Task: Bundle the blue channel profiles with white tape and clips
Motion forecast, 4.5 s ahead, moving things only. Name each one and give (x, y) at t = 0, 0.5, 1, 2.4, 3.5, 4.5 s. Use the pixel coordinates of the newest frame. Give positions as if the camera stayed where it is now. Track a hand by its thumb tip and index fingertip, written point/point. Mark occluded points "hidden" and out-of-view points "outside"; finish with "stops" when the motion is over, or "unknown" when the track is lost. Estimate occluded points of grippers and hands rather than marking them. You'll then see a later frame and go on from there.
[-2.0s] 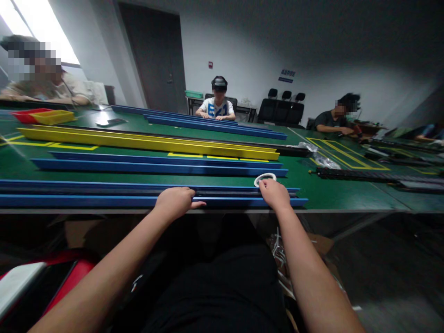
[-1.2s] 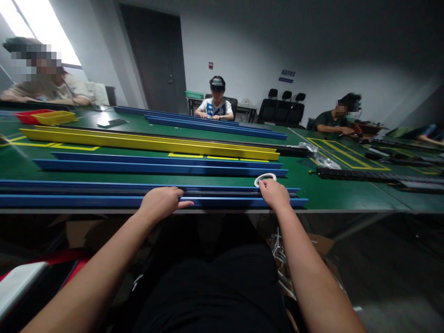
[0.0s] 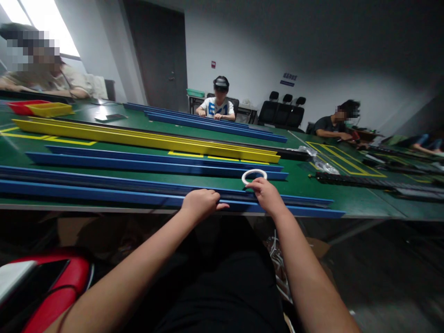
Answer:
long blue channel profile: (173, 195) (177, 194) (183, 196) stops
white tape roll: (255, 177) (254, 184) (254, 185) (252, 185) stops
left hand: (227, 205)/(214, 202) (230, 205)/(217, 204) (193, 200)/(179, 199) (189, 204)/(184, 183) (188, 203)/(184, 184) (174, 205)/(171, 182)
right hand: (253, 189)/(246, 187) (251, 191)/(245, 189) (251, 191)/(245, 189) (245, 191)/(243, 190) (239, 207)/(244, 189) (242, 214)/(242, 205)

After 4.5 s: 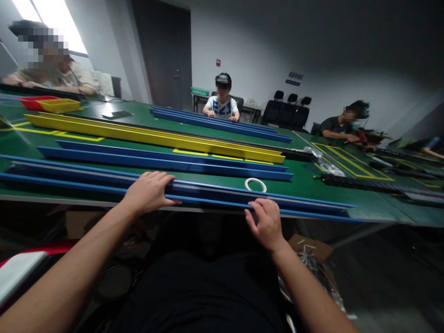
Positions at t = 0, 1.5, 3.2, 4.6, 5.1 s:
long blue channel profile: (191, 193) (201, 196) (288, 191) (306, 64) (213, 73)
left hand: (179, 202)/(177, 180) (181, 200)/(179, 181) (202, 213)/(203, 188) (249, 211)/(223, 181) unknown
right hand: (247, 213)/(248, 205) (242, 204)/(233, 203) (348, 190)/(337, 181) (283, 80)/outside (201, 115)/(241, 4)

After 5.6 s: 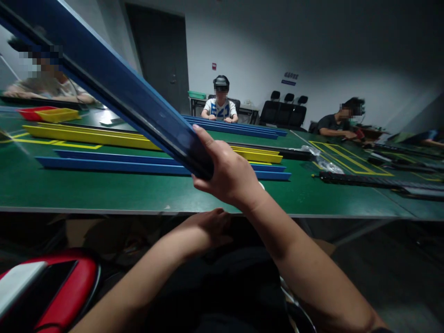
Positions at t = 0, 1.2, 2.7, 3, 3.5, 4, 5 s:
long blue channel profile: (128, 97) (190, 195) (175, 197) (176, 197) (176, 196) (178, 196) (202, 197)
white tape roll: (261, 186) hidden (243, 182) (243, 183) (243, 181) (241, 182) (238, 182)
left hand: (227, 235)/(227, 227) (191, 206)/(189, 184) (198, 206)/(195, 187) (198, 206)/(195, 187) (199, 206)/(195, 187) (200, 206)/(195, 187) (206, 203)/(203, 184)
right hand: (200, 175)/(199, 126) (231, 207)/(226, 185) (239, 185)/(240, 192) (237, 184)/(239, 192) (243, 185)/(244, 178) (241, 184)/(244, 188) (238, 186)/(243, 185)

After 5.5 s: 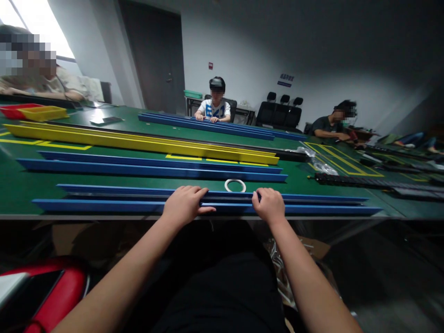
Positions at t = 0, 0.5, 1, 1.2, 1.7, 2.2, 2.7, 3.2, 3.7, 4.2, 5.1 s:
long blue channel profile: (212, 202) (236, 203) (243, 202) (260, 203) (278, 204) (281, 204) (297, 203) (299, 205) (300, 204) (308, 204) (310, 204)
left hand: (211, 209)/(206, 191) (225, 205)/(221, 192) (199, 205)/(190, 191) (223, 206)/(211, 194) (233, 210)/(228, 195) (213, 207)/(201, 193) (227, 203)/(217, 189) (188, 192)/(189, 187) (190, 199)/(186, 195) (211, 205)/(202, 198) (213, 200)/(209, 194)
right hand: (252, 194)/(255, 196) (265, 194)/(265, 195) (240, 195)/(241, 194) (262, 194)/(260, 193) (278, 193)/(276, 194) (251, 194)/(252, 196) (265, 191)/(265, 194) (248, 199)/(248, 190) (247, 195)/(247, 190) (265, 191)/(263, 192) (251, 194)/(248, 190)

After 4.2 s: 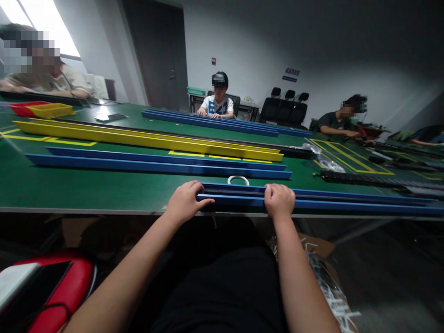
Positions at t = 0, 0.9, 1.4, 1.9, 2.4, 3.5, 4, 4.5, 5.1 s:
left hand: (213, 201)/(205, 194) (215, 196)/(211, 191) stops
right hand: (269, 188)/(267, 188) (254, 191)/(251, 186) stops

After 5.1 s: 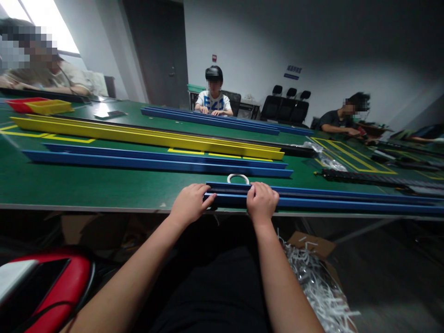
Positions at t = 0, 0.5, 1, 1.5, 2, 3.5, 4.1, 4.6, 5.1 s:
long blue channel profile: (317, 200) (317, 200) (318, 200) (317, 200) (317, 199) (321, 201) stops
left hand: (215, 196)/(212, 189) (216, 196)/(212, 193) (216, 196)/(212, 193) (216, 196)/(212, 193) (216, 196)/(212, 193) (215, 189)/(213, 194) (236, 188)/(237, 188) (246, 202)/(234, 184) (224, 202)/(215, 186)
right hand: (254, 188)/(251, 185) (253, 188)/(251, 185) (254, 188)/(251, 184) (254, 188)/(251, 185) (254, 188)/(251, 184) (254, 188)/(251, 185) (237, 190)/(235, 185) (256, 181)/(253, 184) (263, 180)/(261, 180)

